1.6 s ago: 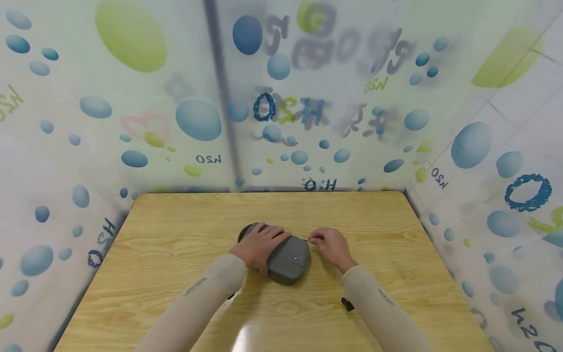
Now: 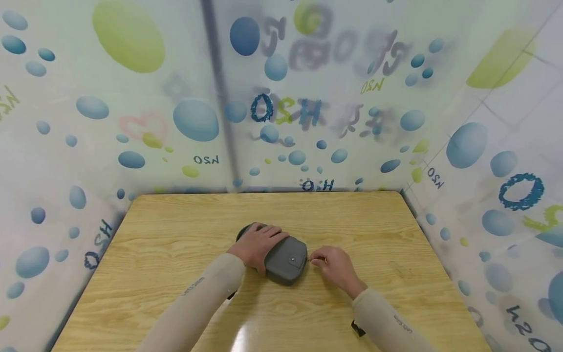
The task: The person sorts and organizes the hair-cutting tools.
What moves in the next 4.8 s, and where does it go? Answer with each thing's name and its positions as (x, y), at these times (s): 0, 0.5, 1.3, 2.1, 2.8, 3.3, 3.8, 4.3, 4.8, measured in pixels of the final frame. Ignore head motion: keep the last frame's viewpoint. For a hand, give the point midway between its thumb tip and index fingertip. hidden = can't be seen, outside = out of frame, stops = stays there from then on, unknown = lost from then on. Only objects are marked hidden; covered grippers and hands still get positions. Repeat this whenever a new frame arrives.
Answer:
gray zippered case: (273, 253) (273, 253) (272, 252) (270, 247) (268, 244) (264, 242) (264, 245) (267, 251) (271, 250)
left hand: (274, 255) (274, 256) (274, 254) (274, 248) (272, 244) (267, 234) (257, 230) (247, 233) (253, 225)
right hand: (306, 261) (303, 272) (297, 282) (286, 278) (278, 268) (282, 257) (285, 248) (286, 233) (286, 231)

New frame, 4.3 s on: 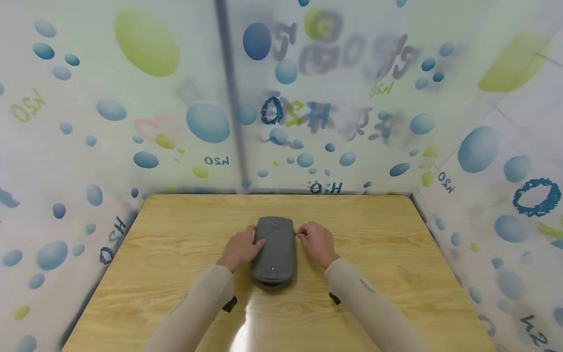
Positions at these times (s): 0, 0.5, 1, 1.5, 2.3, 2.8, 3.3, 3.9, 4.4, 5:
left hand: (255, 233) (261, 226) (278, 218) (278, 221) (278, 221) (276, 221) stops
right hand: (294, 235) (294, 232) (295, 232) (294, 233) (297, 248) (298, 255) (304, 268) (306, 273) (307, 274) (300, 283)

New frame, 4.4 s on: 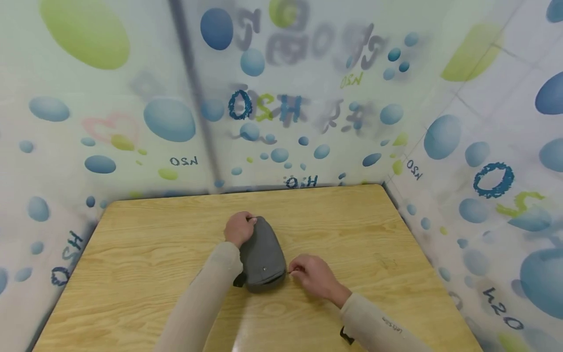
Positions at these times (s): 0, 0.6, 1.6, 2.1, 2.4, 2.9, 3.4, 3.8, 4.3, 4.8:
left hand: (250, 218) (250, 219) (244, 218) (241, 219) (238, 219) (239, 219) (237, 219) (240, 218) (240, 219) (247, 224)
right hand: (286, 273) (280, 282) (260, 289) (262, 289) (266, 288) (261, 286) (254, 283) (251, 286) (249, 285) (268, 271)

